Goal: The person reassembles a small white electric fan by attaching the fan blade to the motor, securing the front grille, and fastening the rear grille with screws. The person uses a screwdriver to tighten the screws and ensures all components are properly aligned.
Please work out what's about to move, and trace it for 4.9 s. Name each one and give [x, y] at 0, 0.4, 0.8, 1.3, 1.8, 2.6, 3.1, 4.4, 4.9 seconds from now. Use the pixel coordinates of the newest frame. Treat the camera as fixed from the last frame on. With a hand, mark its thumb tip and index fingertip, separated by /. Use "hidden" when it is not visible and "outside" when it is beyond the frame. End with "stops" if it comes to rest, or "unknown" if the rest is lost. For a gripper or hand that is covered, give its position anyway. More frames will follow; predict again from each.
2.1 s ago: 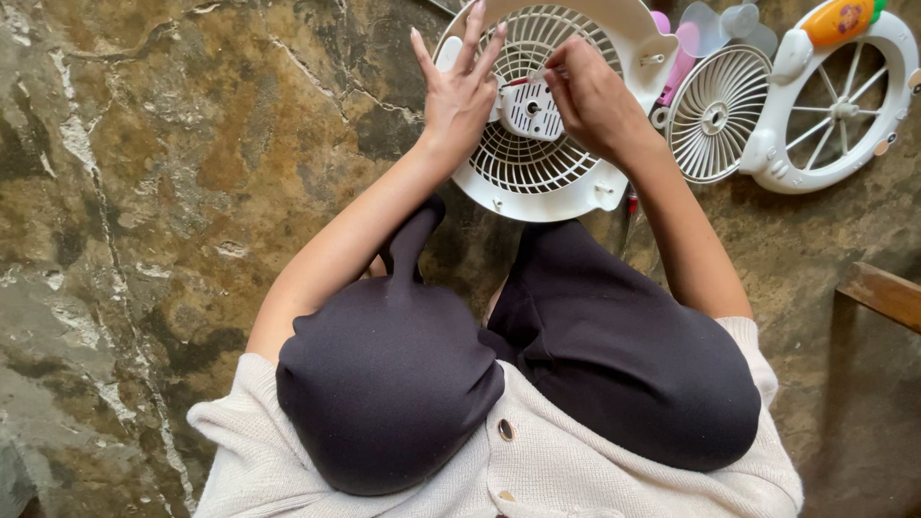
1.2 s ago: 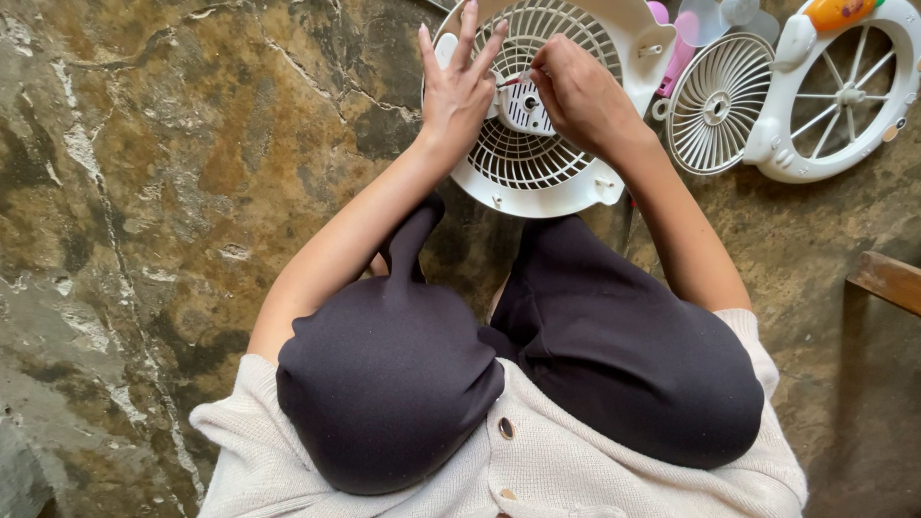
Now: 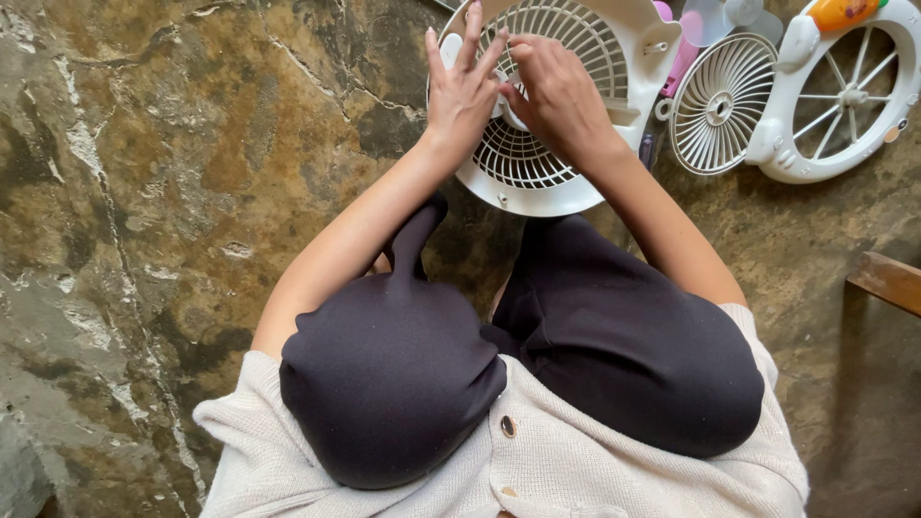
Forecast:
left hand: [481, 89]/[482, 78] [482, 90]/[490, 73] [480, 84]/[480, 85] [483, 89]/[481, 92] [490, 80]/[489, 73] [483, 84]/[501, 63] [489, 86]/[491, 74] [479, 84]/[479, 83] [480, 84]/[479, 80]
right hand: [510, 82]/[520, 65] [495, 81]/[508, 35] [514, 65]/[516, 29] [500, 79]/[508, 48] [515, 67]/[524, 26] [492, 77]/[498, 49] [505, 92]/[504, 59] [515, 79]/[544, 79] [521, 84]/[525, 64]

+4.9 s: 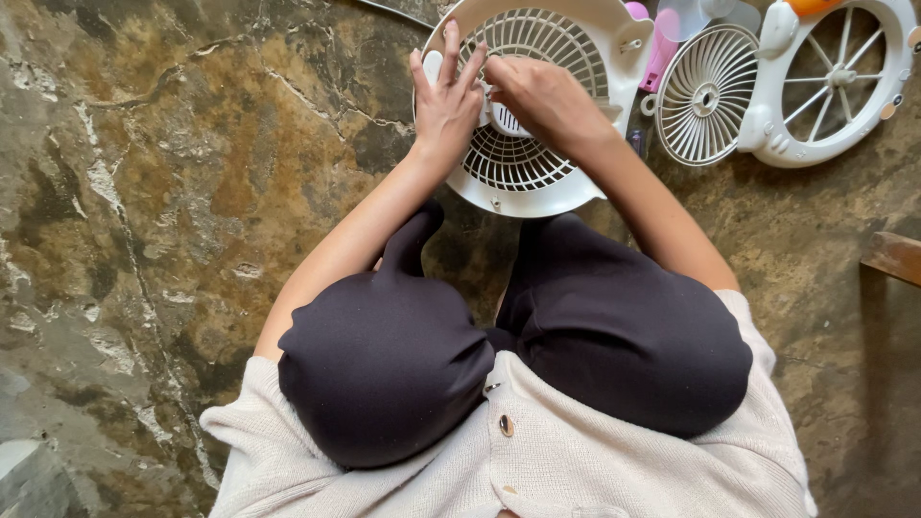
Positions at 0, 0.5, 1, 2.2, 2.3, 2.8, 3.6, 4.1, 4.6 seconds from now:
small clear-handled screwdriver with red shaft: [491, 91] [501, 90] hidden hidden hidden [508, 105] [502, 93] [496, 79] [488, 111]
left hand: [464, 101]/[462, 96] [464, 102]/[463, 98] [462, 104]/[462, 101] [461, 104]/[467, 86] [464, 102]/[466, 95] [460, 113]/[459, 112] [458, 109]/[459, 106] [455, 74]/[453, 13] [427, 76]/[484, 6]
right hand: [496, 93]/[497, 74] [506, 103]/[507, 79] [493, 93]/[517, 83] [484, 84]/[498, 80] [488, 64]/[506, 66] [521, 98]/[523, 92] [500, 70]/[529, 75] [515, 99]/[521, 79] [497, 120]/[495, 106]

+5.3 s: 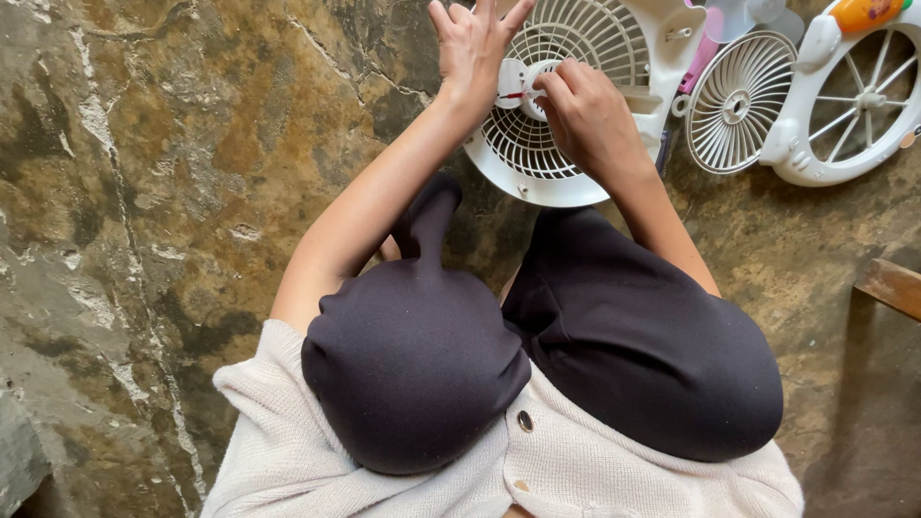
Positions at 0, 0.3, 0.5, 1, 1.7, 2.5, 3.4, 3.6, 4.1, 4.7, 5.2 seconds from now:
small clear-handled screwdriver with red shaft: [531, 95] [530, 93] [530, 92] hidden hidden hidden [527, 91] [526, 96] [511, 106] [526, 106] [536, 95]
left hand: [456, 29]/outside [455, 34]/outside [455, 35]/outside [472, 26]/outside [503, 21]/outside [513, 6]/outside [508, 3]/outside [510, 1]/outside [507, 2]/outside [505, 11]/outside [496, 20]/outside
right hand: [545, 100]/[543, 88] [544, 99]/[544, 87] [544, 99]/[541, 86] [502, 110]/[516, 100] [509, 94]/[517, 69] [503, 102]/[506, 48] [528, 95]/[534, 50] [515, 104]/[512, 57] [501, 108]/[496, 71] [511, 106]/[525, 88] [527, 96]/[534, 74]

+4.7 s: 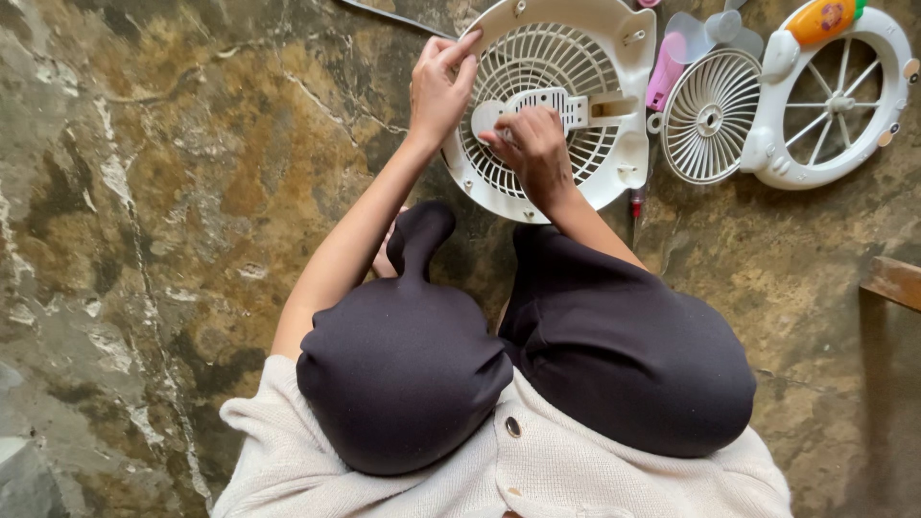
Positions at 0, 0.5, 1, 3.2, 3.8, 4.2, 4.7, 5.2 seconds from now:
white fan housing with grille and motor: [541, 111] [544, 109] [544, 107] [521, 82] [513, 81] [517, 76] [521, 78] [525, 79]
small clear-handled screwdriver with red shaft: [498, 134] [503, 123] [491, 130] [622, 134] [625, 167] [602, 178] [594, 176] [585, 189]
left hand: [472, 55]/[477, 29] [466, 64]/[479, 29] [464, 61]/[479, 29] outside [435, 26]/[445, 19] outside outside [445, 31]/outside
right hand: [485, 135]/[495, 118] [497, 125]/[499, 105] [482, 139]/[485, 118] [652, 90]/[651, 89] [649, 113]/[638, 122] [611, 139]/[613, 142] [601, 143]/[612, 134] [658, 158]/[676, 140]

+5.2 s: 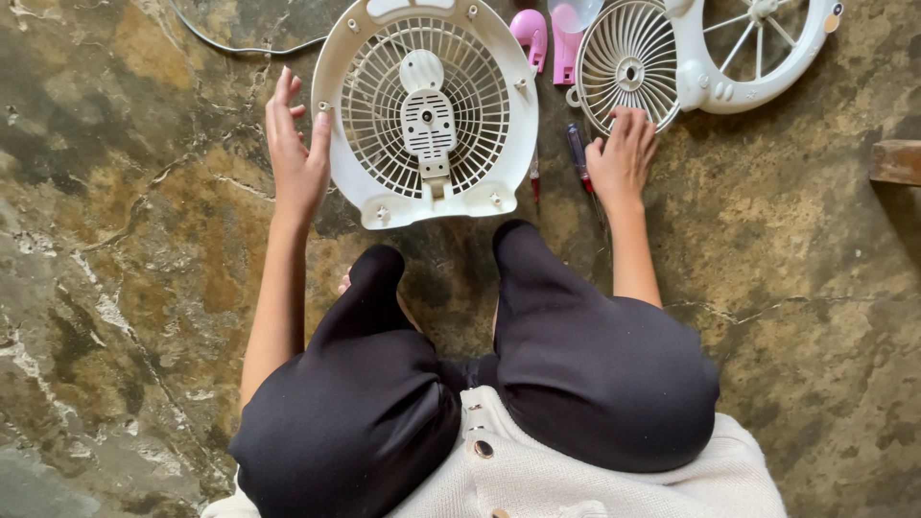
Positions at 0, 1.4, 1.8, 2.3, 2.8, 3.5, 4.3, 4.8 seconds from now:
translucent three-blade fan propeller: [577, 9] [510, 58] [430, 141] [409, 129] [419, 116] [417, 87] [425, 119] [420, 129]
left hand: [324, 112]/[288, 68] [389, 137]/[385, 101] [412, 154]/[394, 103] [375, 128]/[375, 106] [375, 103]/[374, 91] [392, 88]/[379, 81] [371, 139]/[367, 99] [407, 129]/[403, 116]
right hand: [596, 142]/[607, 119] [547, 46]/[516, 22] [454, 127]/[449, 89] [445, 127]/[461, 78] [442, 111]/[426, 90] [426, 81]/[434, 78] [429, 135]/[435, 120] [428, 142]/[430, 125]

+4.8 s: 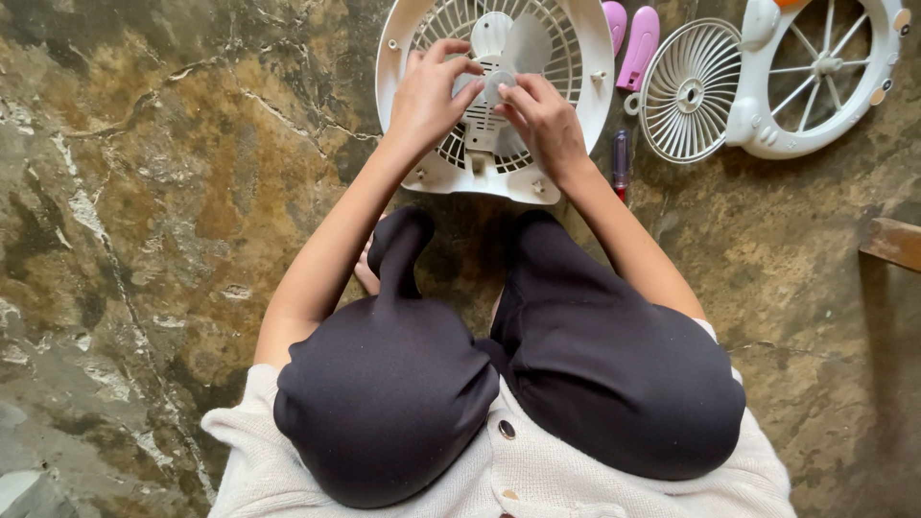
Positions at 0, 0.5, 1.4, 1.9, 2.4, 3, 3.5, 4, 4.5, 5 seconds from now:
translucent three-blade fan propeller: [499, 88] [507, 71] [504, 82] [508, 72] [502, 79] stops
left hand: [480, 84]/[477, 68] [460, 54]/[470, 32] [486, 79]/[492, 59] [498, 83]/[491, 68] [498, 87]/[486, 72] [503, 97]/[495, 77] [499, 94]/[491, 73] [483, 73]/[484, 47] [496, 89]/[491, 72] [397, 56]/[392, 32]
right hand: [499, 104]/[506, 86] [512, 94]/[515, 78] [506, 100]/[517, 91] [510, 98]/[513, 67] [511, 86]/[514, 67] [516, 100]/[519, 83] [512, 94]/[520, 84] [524, 105]/[532, 61] [512, 106]/[506, 71] [557, 101]/[558, 73]

